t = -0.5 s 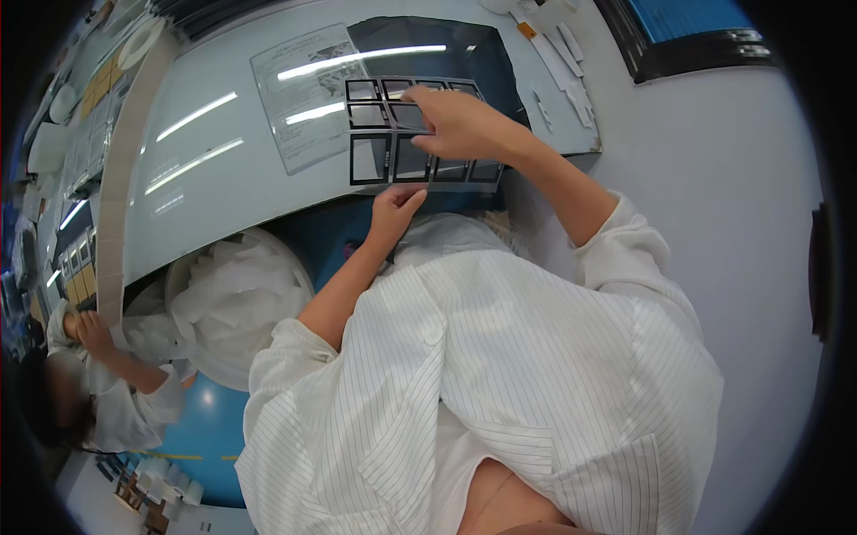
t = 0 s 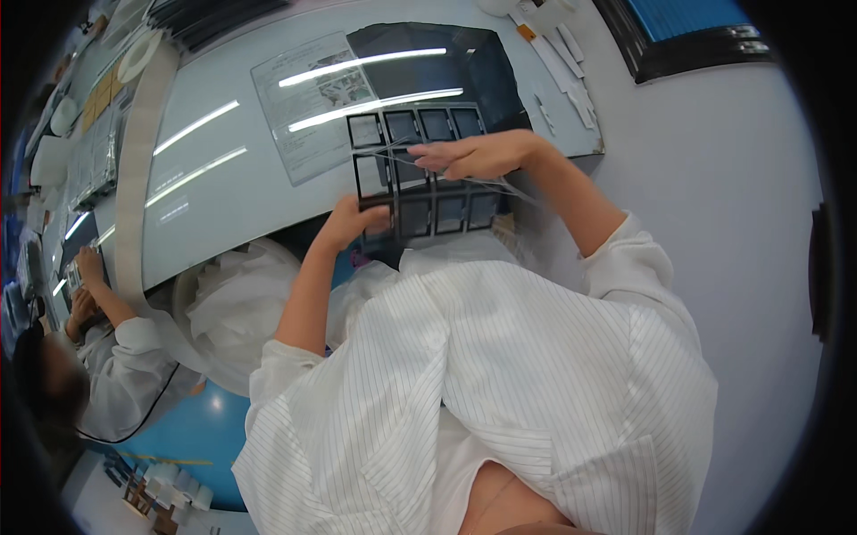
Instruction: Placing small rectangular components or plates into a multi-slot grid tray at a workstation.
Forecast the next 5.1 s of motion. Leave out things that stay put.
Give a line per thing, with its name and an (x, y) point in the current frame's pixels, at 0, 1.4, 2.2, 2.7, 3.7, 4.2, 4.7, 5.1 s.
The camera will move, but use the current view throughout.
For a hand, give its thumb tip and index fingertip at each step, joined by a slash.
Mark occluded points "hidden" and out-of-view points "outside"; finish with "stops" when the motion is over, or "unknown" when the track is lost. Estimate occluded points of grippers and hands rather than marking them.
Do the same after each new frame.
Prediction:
clear sheet with a grid of black rectangular frames: (428, 185) (346, 208) (360, 183) (366, 180) (409, 200) (406, 199) (409, 193) (407, 203)
slim craft knife: (545, 112) (545, 112) (512, 142) (470, 217) (449, 106) (454, 106) (457, 91) (382, 186)
left hand: (391, 211)/(393, 203) (303, 185)/(308, 161) (290, 221)/(270, 230) (307, 236)/(305, 245) (358, 264)/(367, 264) (364, 246)/(358, 240) (364, 228)/(374, 235) (354, 227)/(366, 233)
right hand: (449, 178)/(413, 154) (515, 217)/(515, 211) (516, 148)/(517, 150) (451, 219)/(454, 220) (448, 122)/(447, 117) (449, 124)/(447, 120) (450, 114)/(455, 113) (396, 188)/(385, 181)

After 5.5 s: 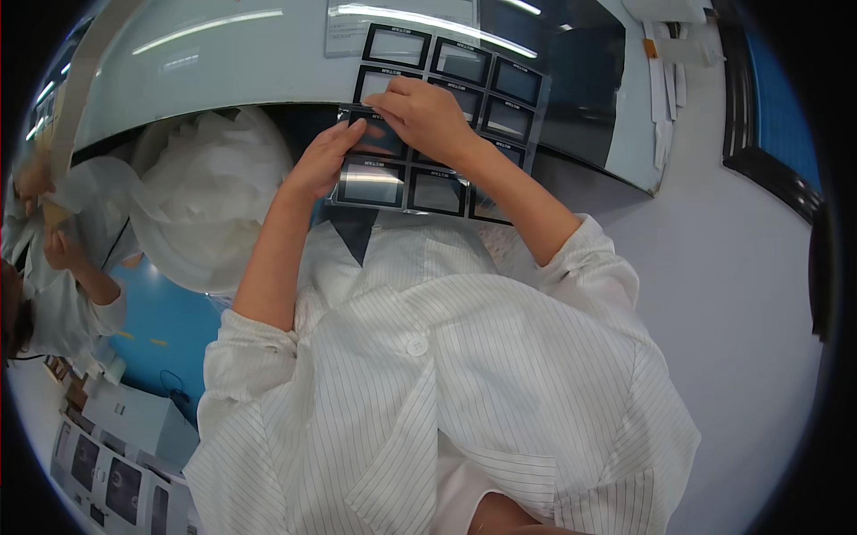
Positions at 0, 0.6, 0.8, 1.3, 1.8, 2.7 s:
clear sheet with a grid of black rectangular frames: (442, 126) (443, 124) (442, 124) (446, 124) (443, 135) (449, 79)
slim craft knife: hidden hidden hidden hidden (607, 139) (599, 104)
left hand: (363, 122)/(378, 132) (364, 121)/(381, 128) (365, 122)/(381, 134) (364, 121)/(380, 133) (368, 127)/(381, 144) (381, 55)/(358, 33)
right hand: (387, 113)/(375, 104) (384, 117)/(372, 109) (403, 118)/(394, 110) (470, 131)/(463, 125) (605, 150)/(604, 150) (518, 97)/(547, 100)

